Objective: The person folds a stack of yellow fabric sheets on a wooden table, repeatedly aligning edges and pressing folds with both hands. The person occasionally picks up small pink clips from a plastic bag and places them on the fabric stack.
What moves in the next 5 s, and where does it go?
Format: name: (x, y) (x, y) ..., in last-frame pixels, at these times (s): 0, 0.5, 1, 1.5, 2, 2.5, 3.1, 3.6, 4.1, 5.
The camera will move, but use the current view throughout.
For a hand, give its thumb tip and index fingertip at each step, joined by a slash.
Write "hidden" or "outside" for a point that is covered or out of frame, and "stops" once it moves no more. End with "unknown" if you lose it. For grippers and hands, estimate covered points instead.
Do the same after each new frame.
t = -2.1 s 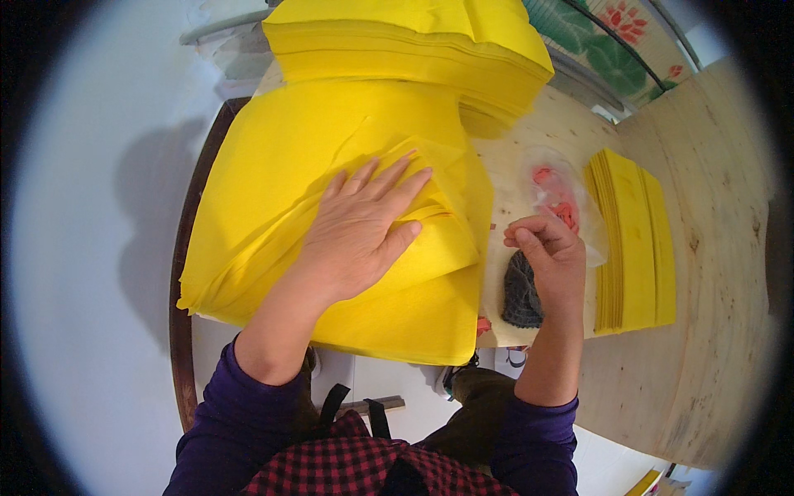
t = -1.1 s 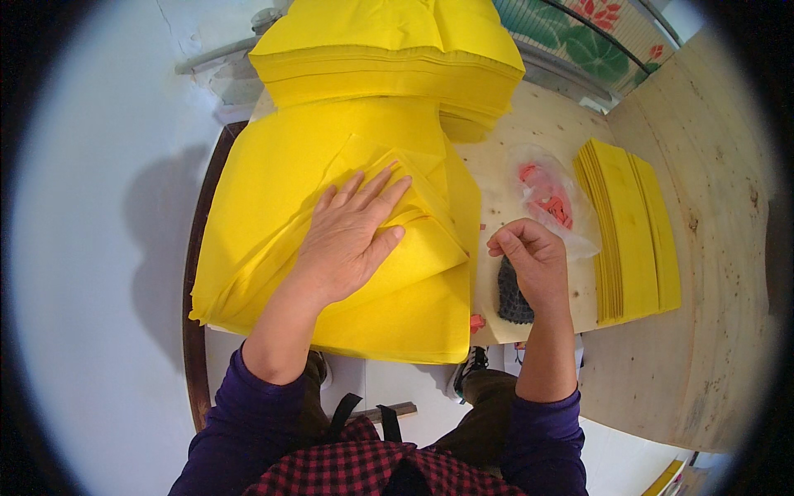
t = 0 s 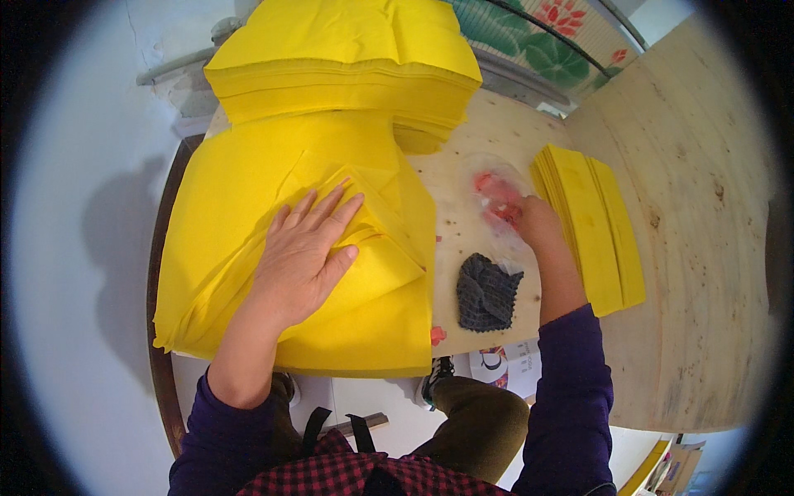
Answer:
small pink strip: hidden (513, 215) (528, 212) (424, 322) (413, 332) stops
right hand: (513, 217)/(508, 210) (506, 212)/(504, 199) (536, 221)/(535, 217) (443, 323)/(442, 318) (438, 331)/(438, 327) (460, 317)/(458, 310) (447, 289)/(451, 269) (441, 293)/(442, 270) (399, 273)/(421, 206) (399, 283)/(415, 204)

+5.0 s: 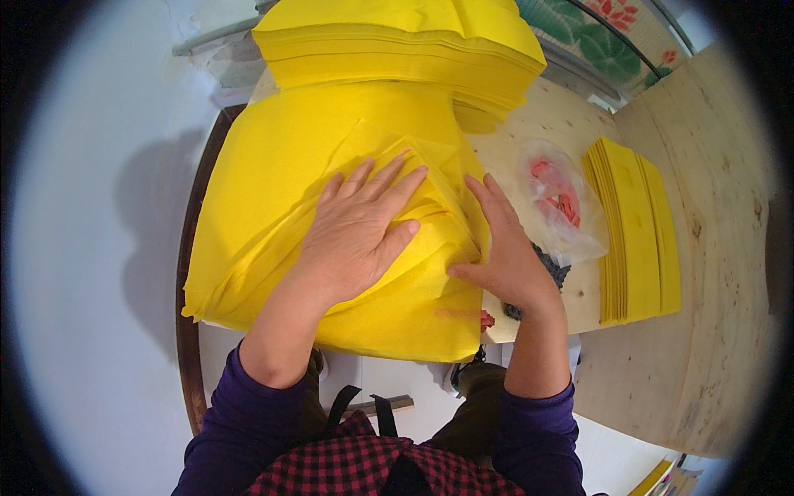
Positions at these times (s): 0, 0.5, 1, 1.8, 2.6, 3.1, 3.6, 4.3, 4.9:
dark gray knitted cloth: (547, 274) (547, 274) (547, 274) (547, 274) (547, 274) (547, 274) (547, 274) (547, 274) (528, 280)
right hand: (450, 263)/(472, 183) (441, 243)/(472, 172) (444, 235)/(479, 167) (438, 244)/(466, 174) (449, 257)/(467, 177) (447, 247)/(470, 176) (440, 266)/(461, 185) (461, 253)/(475, 188) (526, 265)/(532, 261)

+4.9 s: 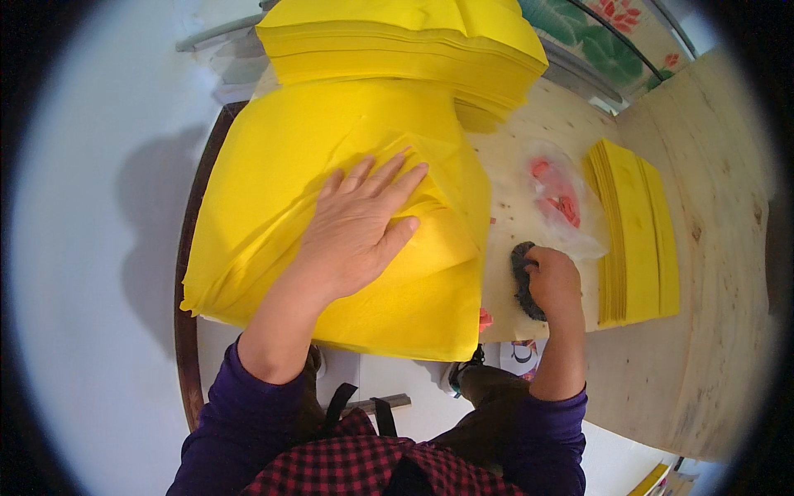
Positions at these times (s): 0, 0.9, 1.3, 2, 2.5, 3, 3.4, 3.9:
dark gray knitted cloth: (528, 280) (523, 281) (547, 278) stops
right hand: (526, 266)/(532, 262) (537, 254)/(544, 250) (472, 234)/(486, 225) (454, 260)/(479, 197) (464, 251)/(490, 190) (445, 256)/(478, 187) (449, 254)/(485, 196) (451, 247)/(479, 224)

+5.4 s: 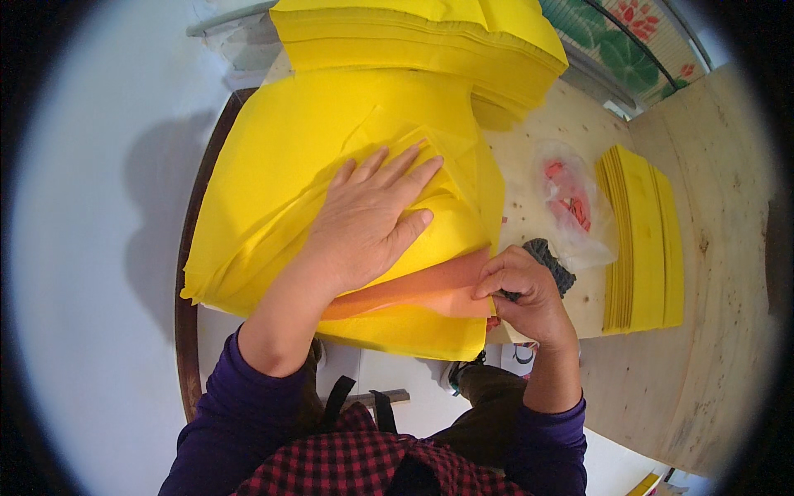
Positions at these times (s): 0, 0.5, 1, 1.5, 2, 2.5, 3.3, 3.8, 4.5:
salmon-orange fabric sheet: (416, 289) (412, 303) (411, 316) (411, 316) (411, 316) hidden hidden hidden hidden
right hand: (483, 309)/(479, 294) (487, 318)/(492, 302) (453, 240)/(488, 190) (460, 274)/(489, 191) (464, 260)/(477, 236) (455, 243)/(484, 197) (455, 237)/(487, 176) (456, 262)/(487, 181) (464, 258)/(496, 189)

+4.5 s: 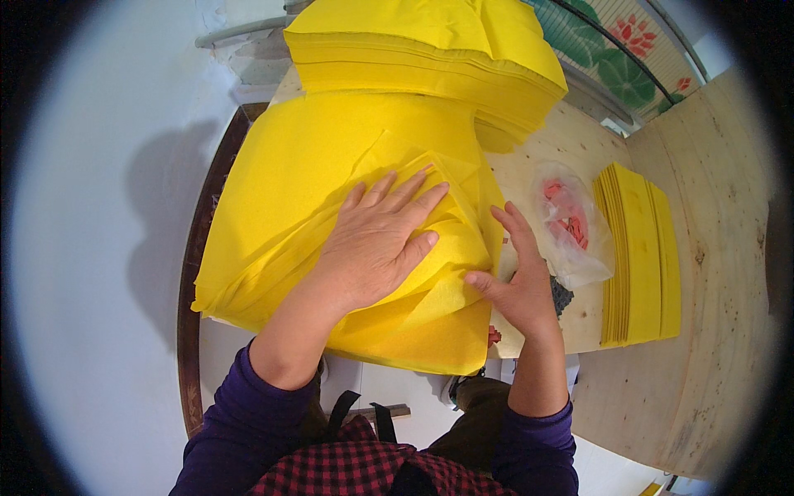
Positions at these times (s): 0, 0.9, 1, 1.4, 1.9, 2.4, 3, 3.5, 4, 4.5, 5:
right hand: (466, 277)/(497, 210) (469, 275)/(498, 209) (467, 263)/(497, 205) (451, 278)/(485, 207) (472, 286)/(501, 215) (450, 280)/(487, 207) (458, 274)/(488, 215) (469, 273)/(486, 241) (471, 314)/(477, 299) (476, 274)/(487, 253) (475, 290)/(478, 276)

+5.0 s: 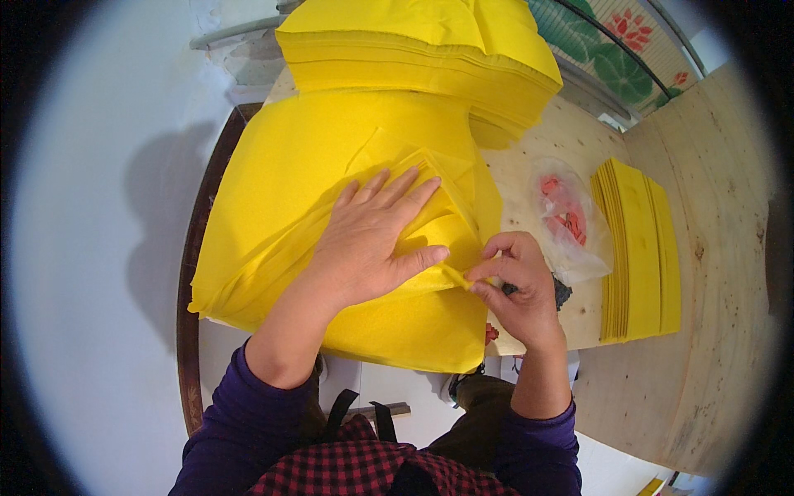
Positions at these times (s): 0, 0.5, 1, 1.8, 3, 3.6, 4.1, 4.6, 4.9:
stack of yellow fabric sheets: (350, 231) (358, 229) (371, 228) (375, 222) (365, 228) (362, 233) (360, 232) stops
small pink strip: hidden hidden hidden hidden (598, 233) (477, 333) stops
left hand: (441, 255)/(428, 178) (433, 248)/(425, 177) (423, 252)/(421, 174) (419, 251)/(415, 175) (422, 249)/(420, 174) (425, 247)/(423, 171) unknown
right hand: (471, 287)/(474, 274) (476, 305)/(477, 296) (479, 343)/(480, 333) (550, 221)/(551, 208) (605, 240)/(605, 237) (490, 329)/(492, 327) (494, 330)/(498, 328) (503, 288)/(517, 264) (459, 253)/(494, 191)

